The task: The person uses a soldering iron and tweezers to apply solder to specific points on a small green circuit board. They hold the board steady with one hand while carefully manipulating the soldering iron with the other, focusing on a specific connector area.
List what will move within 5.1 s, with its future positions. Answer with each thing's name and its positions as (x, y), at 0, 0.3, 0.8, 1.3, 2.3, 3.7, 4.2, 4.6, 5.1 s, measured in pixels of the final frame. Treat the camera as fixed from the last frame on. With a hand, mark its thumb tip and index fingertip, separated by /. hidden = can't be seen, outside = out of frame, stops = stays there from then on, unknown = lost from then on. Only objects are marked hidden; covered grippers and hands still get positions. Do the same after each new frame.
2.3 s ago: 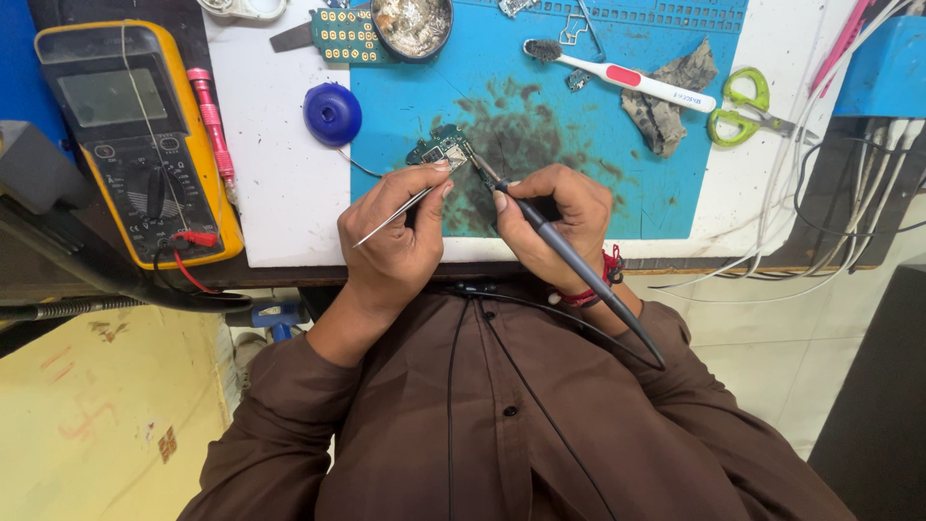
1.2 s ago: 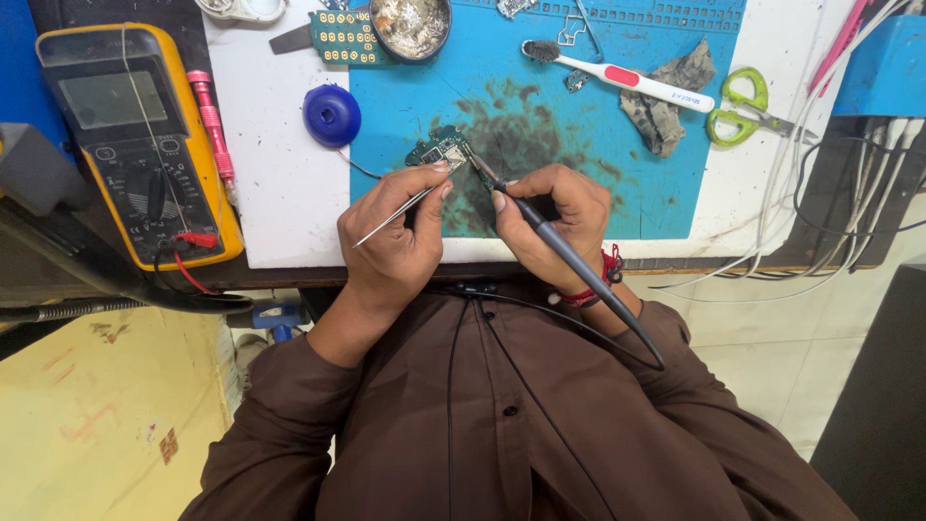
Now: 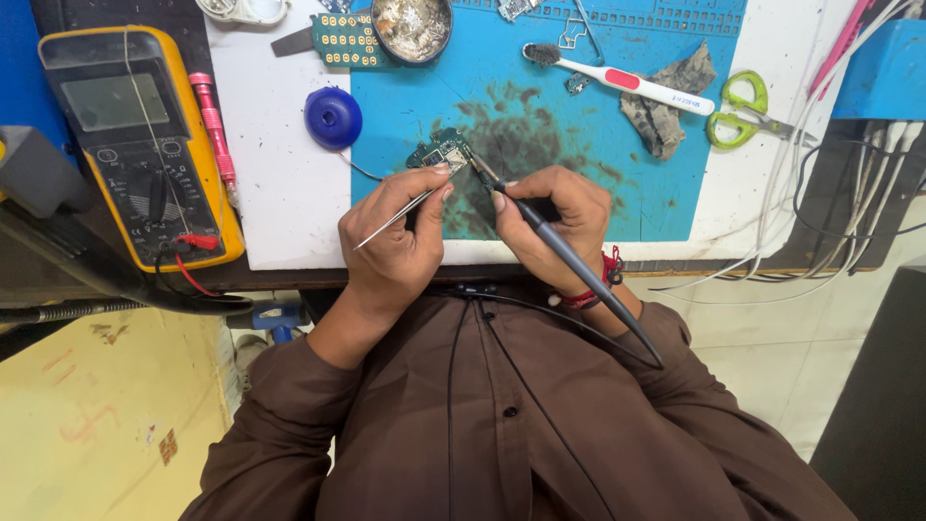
soldering iron: (553, 239) (552, 238) (553, 258) (567, 291) (573, 233) stops
metal tweezers: (405, 210) (406, 211) (382, 203) (374, 169) (414, 195) stops
small green circuit board: (451, 155) (452, 156) (457, 160) (478, 154) (466, 141) stops
left hand: (445, 186)/(439, 175) (445, 187)/(441, 175) (435, 199)/(428, 197) (431, 163)/(428, 150) (462, 172)/(461, 159) stops
right hand: (499, 195)/(513, 189) (501, 193)/(512, 188) (503, 201)/(516, 179) (518, 240)/(526, 202) (515, 193)/(528, 185) stops

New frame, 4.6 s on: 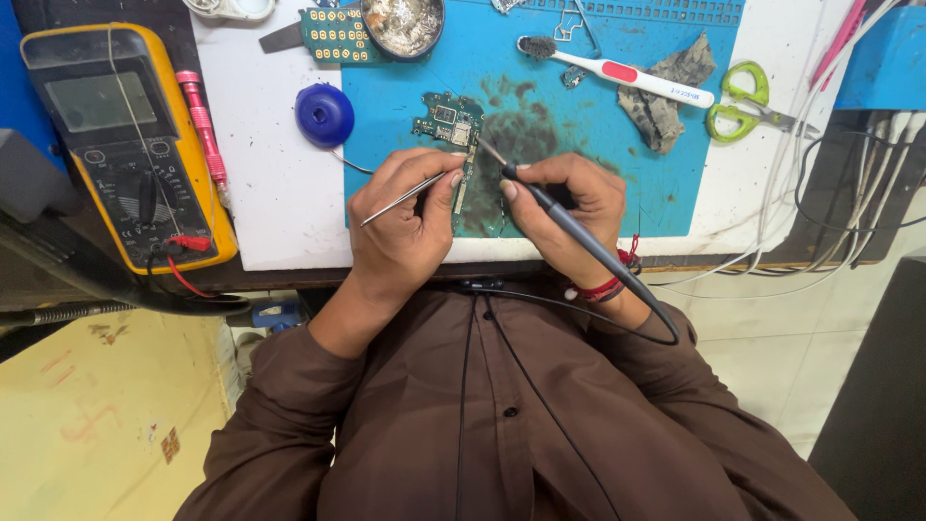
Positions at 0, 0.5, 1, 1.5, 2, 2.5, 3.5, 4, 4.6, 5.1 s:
soldering iron: (567, 226) (567, 227) (571, 229) (572, 231) (573, 228) (590, 223) hidden hidden hidden hidden
metal tweezers: (409, 192) (410, 194) (409, 193) (410, 194) (411, 193) (407, 194) (419, 273) (139, 464) (367, 175) (333, 167)
small green circuit board: (459, 137) (459, 137) (459, 137) (460, 137) (460, 136) (461, 139) (497, 153) (497, 153) (497, 153) (490, 157)
dirty grey cloth: (660, 101) (660, 101) (660, 101) (660, 101) (660, 101) (660, 101) (660, 101) (660, 101) (660, 101) (796, 98)
left hand: (456, 171)/(455, 157) (457, 171)/(455, 157) (456, 170)/(455, 157) (456, 171)/(455, 158) (456, 171)/(456, 158) (460, 172)/(455, 159) (438, 315)/(460, 316) (129, 445)/(117, 409) (384, 209)/(363, 204) (487, 200)/(463, 153)
right hand: (511, 186)/(525, 177) (510, 186)/(523, 177) (510, 186)/(523, 178) (513, 185)/(526, 179) (514, 184)/(528, 178) (537, 171)/(551, 165) unknown

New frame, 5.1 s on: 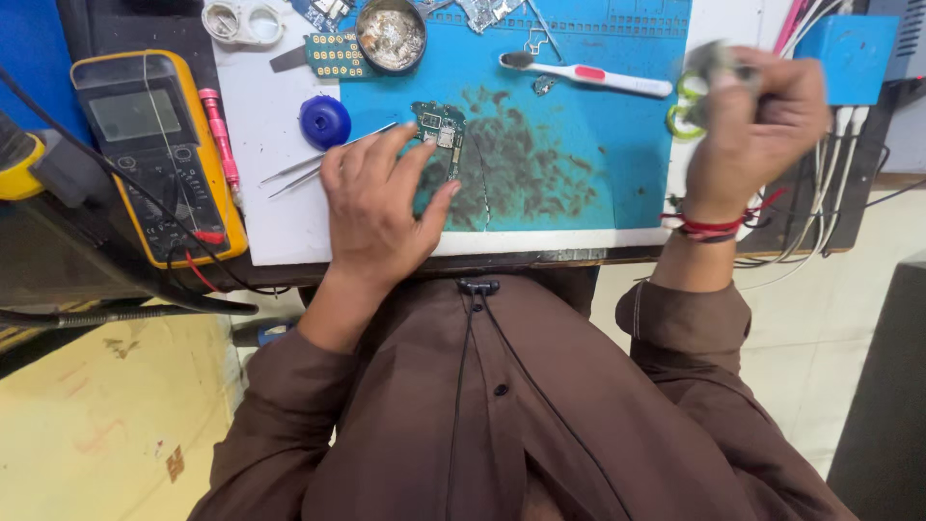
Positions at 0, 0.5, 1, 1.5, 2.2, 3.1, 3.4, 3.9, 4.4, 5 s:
dirty grey cloth: (715, 84) (463, 134) (456, 124) (456, 129) (457, 135) hidden hidden hidden hidden hidden
left hand: (450, 187)/(426, 143) (448, 173)/(434, 120) (446, 170)/(431, 114) (443, 171)/(430, 112) (447, 170)/(432, 128) stops
right hand: (721, 71)/(731, 90) (481, 178)/(455, 148) (472, 160)/(453, 135) (469, 193)/(456, 181) (461, 171)/(451, 146) (456, 161)/(454, 142) (456, 170)/(456, 154) (462, 166)/(456, 151) (463, 161)/(457, 148) (456, 139)/(461, 132)

